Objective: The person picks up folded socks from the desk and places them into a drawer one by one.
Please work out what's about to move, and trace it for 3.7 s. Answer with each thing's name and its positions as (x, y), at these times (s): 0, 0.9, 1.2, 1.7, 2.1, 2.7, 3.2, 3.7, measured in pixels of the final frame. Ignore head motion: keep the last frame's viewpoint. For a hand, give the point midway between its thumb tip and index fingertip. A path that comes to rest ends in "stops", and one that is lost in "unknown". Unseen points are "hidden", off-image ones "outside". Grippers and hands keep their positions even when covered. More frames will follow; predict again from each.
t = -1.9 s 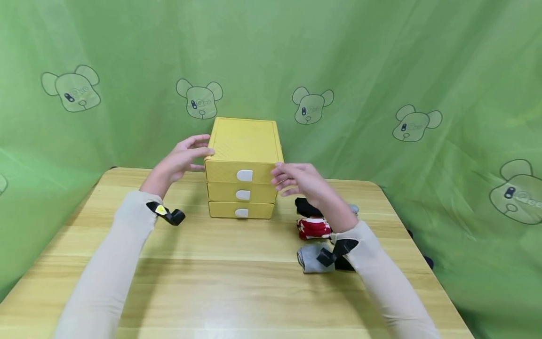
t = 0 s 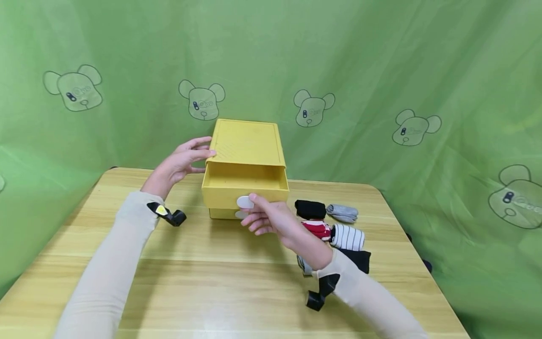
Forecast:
yellow drawer with white handle: (245, 191) (244, 205) stops
folded gray socks: (305, 266) (305, 266) (305, 266) (305, 266) (305, 266) (321, 259) (317, 254) (326, 230)
right hand: (258, 204) (258, 224) (261, 235) (304, 248) (322, 251) (321, 258) (319, 258) (326, 235)

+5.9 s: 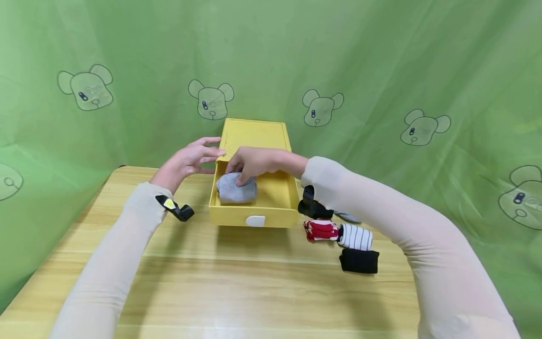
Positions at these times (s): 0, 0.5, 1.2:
right hand: (246, 182) (247, 184) (258, 171)

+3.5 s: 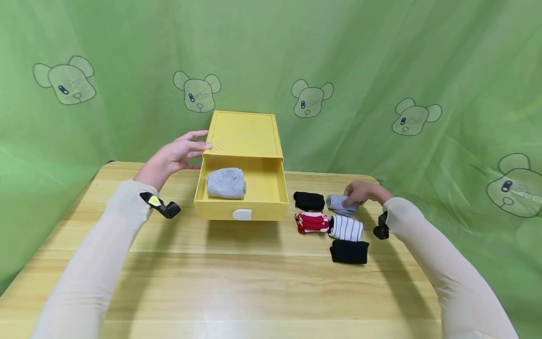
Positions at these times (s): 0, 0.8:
folded gray socks: (342, 204) (348, 180)
right hand: (356, 203) (359, 177)

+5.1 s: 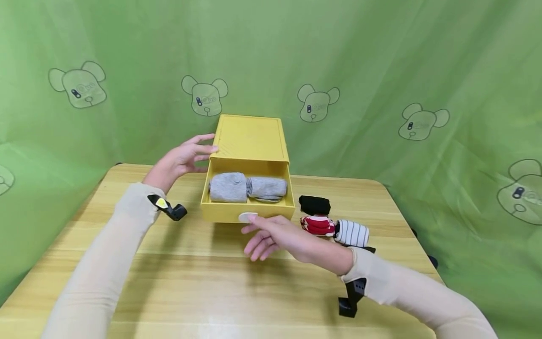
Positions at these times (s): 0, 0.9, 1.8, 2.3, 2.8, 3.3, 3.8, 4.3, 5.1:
yellow drawer with white handle: (248, 202) (248, 193) (249, 178) (249, 171) stops
yellow drawer with white handle: hidden hidden (243, 192) (243, 192) (243, 192) (243, 192) (243, 192) (247, 191) (248, 207)
right hand: (257, 225) (258, 211) (261, 186) (261, 179) (260, 176) (265, 191) (262, 193) (262, 194) (263, 221)

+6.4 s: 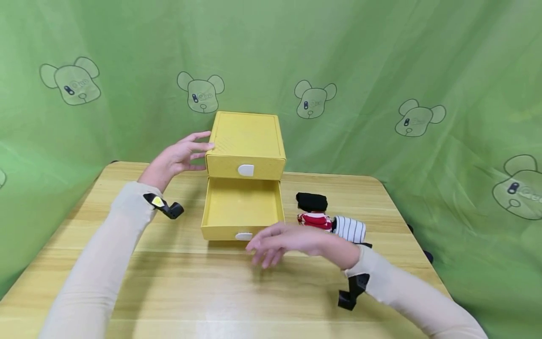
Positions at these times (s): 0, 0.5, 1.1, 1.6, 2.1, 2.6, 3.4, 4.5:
folded red and white socks: (315, 221) (315, 221) (314, 226) (314, 231) (315, 223) (273, 197) (228, 211) (222, 214)
right hand: (266, 246) (314, 203) (322, 217) (322, 226) (323, 221) (284, 198) (237, 208) (234, 209)

